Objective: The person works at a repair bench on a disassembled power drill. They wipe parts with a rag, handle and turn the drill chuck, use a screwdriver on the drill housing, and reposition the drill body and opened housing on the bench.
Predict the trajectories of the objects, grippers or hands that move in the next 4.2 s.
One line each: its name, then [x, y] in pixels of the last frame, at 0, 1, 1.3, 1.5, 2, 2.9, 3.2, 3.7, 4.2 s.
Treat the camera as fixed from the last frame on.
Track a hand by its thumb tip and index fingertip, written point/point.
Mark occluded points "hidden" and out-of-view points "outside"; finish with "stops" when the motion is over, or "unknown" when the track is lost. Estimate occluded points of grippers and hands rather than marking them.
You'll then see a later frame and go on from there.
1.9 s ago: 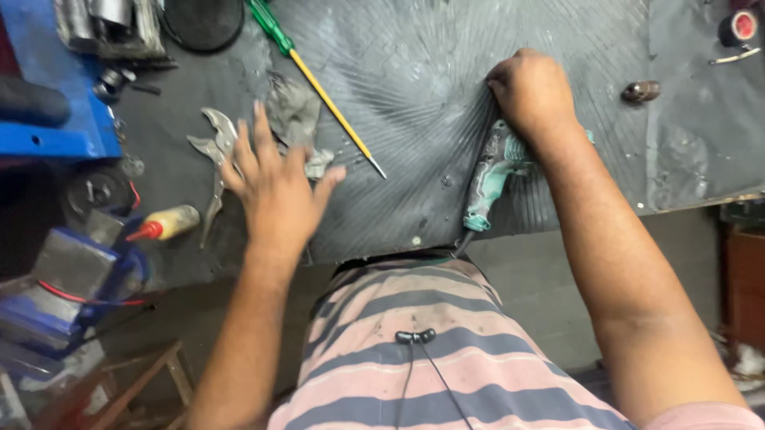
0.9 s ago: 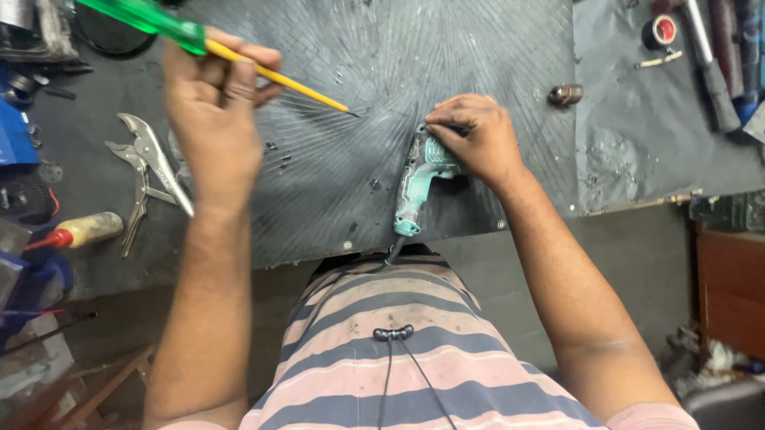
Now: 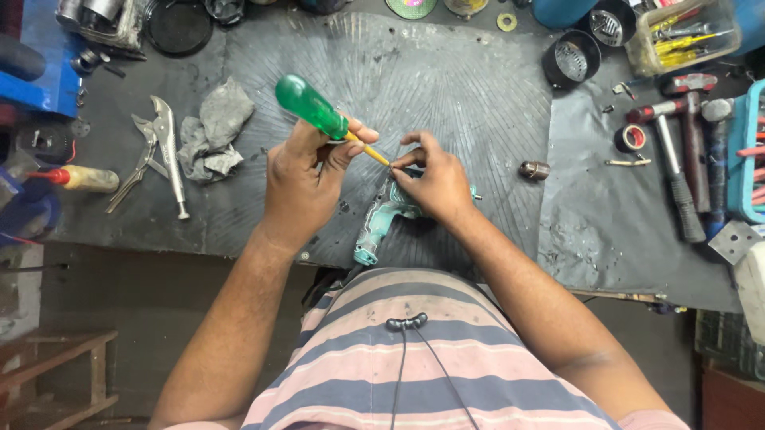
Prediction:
green-handled screwdriver with yellow shaft: [342, 129] [411, 126] [409, 198] [385, 200] [379, 173] [390, 126] [421, 107] [419, 74] hidden
teal power drill: [400, 199] [401, 189] [396, 185] [405, 176] [407, 189] [405, 181] [402, 182] [461, 175] [462, 178]
left hand: [367, 137]/[356, 119] [370, 131]/[397, 109] [350, 163]/[383, 135] [381, 225]/[396, 195] [371, 177]/[376, 172] [411, 140]/[401, 130] [416, 137]/[415, 124] [459, 62]/[442, 39] [433, 13]/[456, 10]
right hand: [394, 172]/[404, 138] [403, 165]/[397, 149] [406, 187]/[403, 159] [411, 213]/[413, 186] [466, 152]/[469, 139] [390, 176]/[411, 124] [391, 170]/[394, 147] [398, 157]/[394, 137] [413, 151]/[416, 128]

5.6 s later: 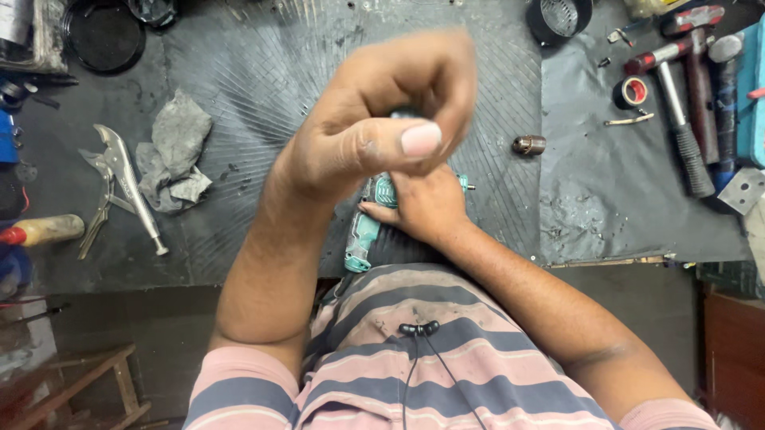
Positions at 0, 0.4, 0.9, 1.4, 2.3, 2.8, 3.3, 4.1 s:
green-handled screwdriver with yellow shaft: [404, 117] hidden hidden hidden hidden hidden hidden [373, 136]
teal power drill: [382, 193] [382, 192] [395, 189] [393, 200] [384, 198] [456, 180] [375, 218] [385, 193]
left hand: [457, 119]/[445, 145] [392, 73]/[387, 131] [382, 74]/[382, 110] [365, 112]/[377, 134] [359, 115]/[372, 148] [381, 110]/[395, 141] [370, 92]/[374, 150] [406, 108]/[398, 114]
right hand: [369, 209]/[389, 164] [364, 220]/[385, 167] [376, 214]/[388, 166] [369, 219]/[387, 175] [373, 214]/[390, 180] [380, 198]/[384, 175] [362, 223]/[386, 173] [361, 218]/[386, 162]

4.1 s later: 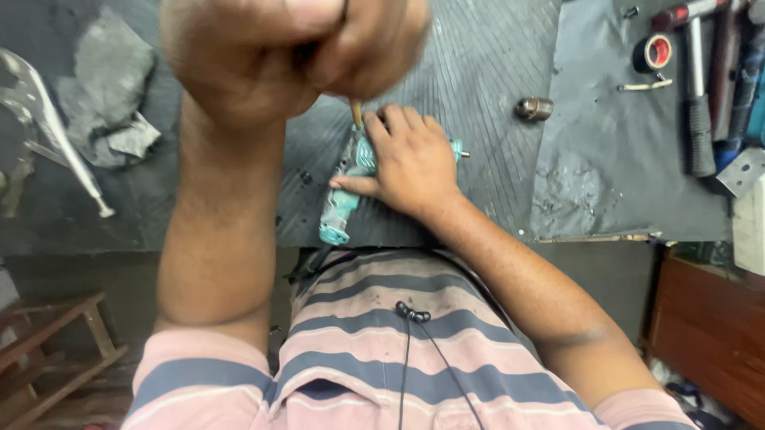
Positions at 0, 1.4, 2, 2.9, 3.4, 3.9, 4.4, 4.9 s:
green-handled screwdriver with yellow shaft: [355, 105] [439, 207] [451, 212] [439, 221] [441, 198] [447, 192] [452, 186] [441, 193]
teal power drill: [368, 161] [365, 169] [369, 168] [374, 183] [386, 184] [392, 198] [399, 194] [407, 205]
left hand: [403, 69]/[391, 76] [387, 200]/[397, 197] [386, 201]/[397, 197] [396, 237]/[419, 203] [409, 229]/[432, 226] [423, 245]/[443, 241] [434, 237]/[442, 218] [431, 229]/[432, 214]
right hand: [340, 185]/[370, 120] [385, 374]/[384, 260] [422, 390]/[405, 270] [415, 258]/[417, 245] [455, 245]/[440, 233] [445, 255]/[440, 242] [444, 251]/[462, 243] [438, 250]/[446, 236]

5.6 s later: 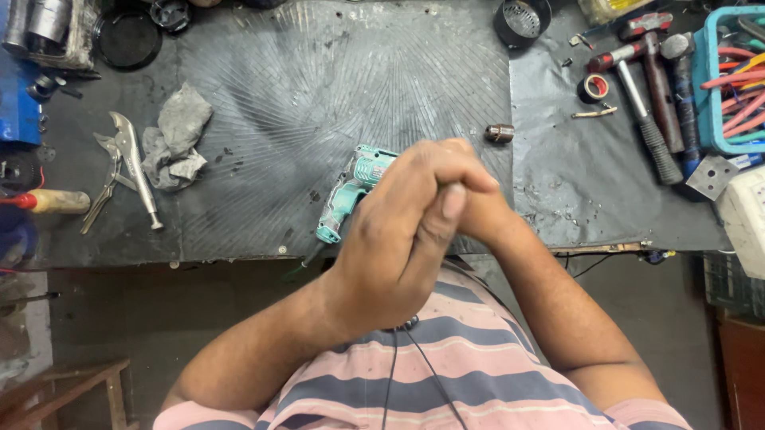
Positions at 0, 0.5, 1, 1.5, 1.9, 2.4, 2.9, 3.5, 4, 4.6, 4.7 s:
green-handled screwdriver with yellow shaft: hidden hidden hidden hidden [409, 127] [273, 143] [243, 124] stops
teal power drill: [368, 173] [349, 204] [334, 228] [381, 171] [397, 187] [373, 185] [364, 330] hidden hidden hidden hidden
left hand: [431, 186]/[450, 171] [446, 164]/[447, 184] [440, 195]/[418, 218] [415, 183]/[417, 207] [401, 148]/[424, 155] [311, 149]/[317, 111] [331, 332]/[328, 330] [360, 228]/[350, 231] [334, 328]/[345, 299] [181, 166]/[167, 145] [171, 144]/[154, 135]
right hand: [416, 189]/[425, 173] [449, 191]/[454, 185] [446, 193]/[454, 186] [422, 208]/[432, 157] [410, 209]/[421, 161] [387, 217]/[411, 172] [379, 366]/[405, 337] [383, 424]/[391, 406] [408, 386]/[413, 368] [440, 295]/[436, 274] [431, 295]/[427, 270]

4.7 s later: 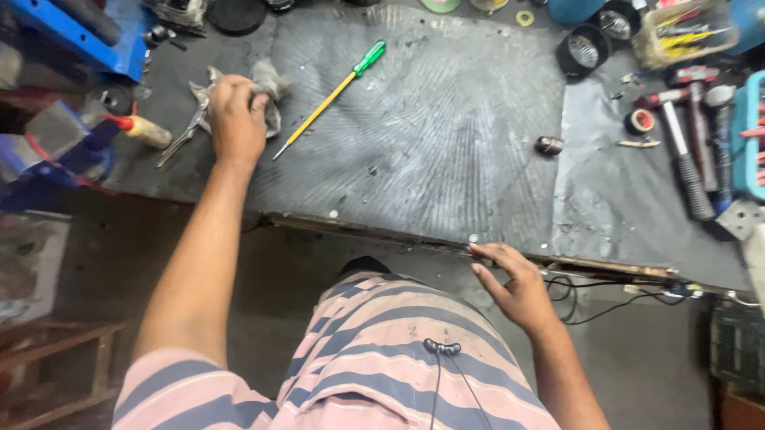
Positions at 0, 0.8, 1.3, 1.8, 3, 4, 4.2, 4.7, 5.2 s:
grey rag: [265, 96] [474, 229] [452, 242] [533, 156] [594, 209] [476, 173] [511, 236] [480, 210] [494, 219]
left hand: [279, 91]/[269, 80] [430, 242]/[459, 231] [477, 178]/[466, 202] [514, 165]/[554, 161] [652, 205]/[658, 190] [517, 170]/[509, 171] [502, 238]/[527, 188] [486, 197]/[490, 193] [408, 182]/[412, 181]
right hand: [473, 270]/[473, 246] [493, 205]/[497, 201] [425, 294]/[448, 223] [463, 349]/[478, 334] [650, 339]/[677, 318] [621, 248]/[528, 204] [614, 267]/[550, 201] [433, 237]/[460, 200] [565, 182]/[506, 201]

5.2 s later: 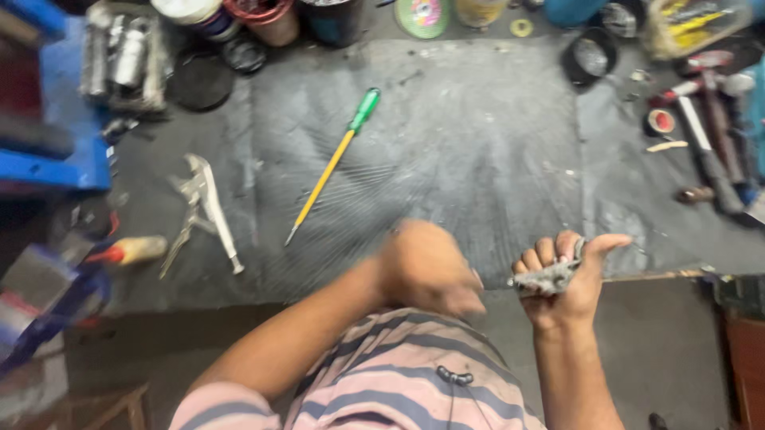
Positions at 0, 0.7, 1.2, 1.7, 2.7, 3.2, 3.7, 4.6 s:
green-handled screwdriver with yellow shaft: [333, 160] [643, 8] hidden hidden hidden hidden hidden hidden
grey rag: [547, 276] [606, 369] outside [597, 372] [260, 197] stops
silver locking pliers: [203, 213] hidden hidden hidden [199, 197] [198, 201] [534, 123] hidden
left hand: [464, 278]/[469, 278] [600, 54]/outside unknown
right hand: [628, 243]/[566, 268] [676, 352]/[636, 361] outside [684, 396]/[645, 362] [461, 256]/[458, 213] [588, 306]/[585, 289] [681, 370]/[672, 355] [659, 337]/[646, 324]

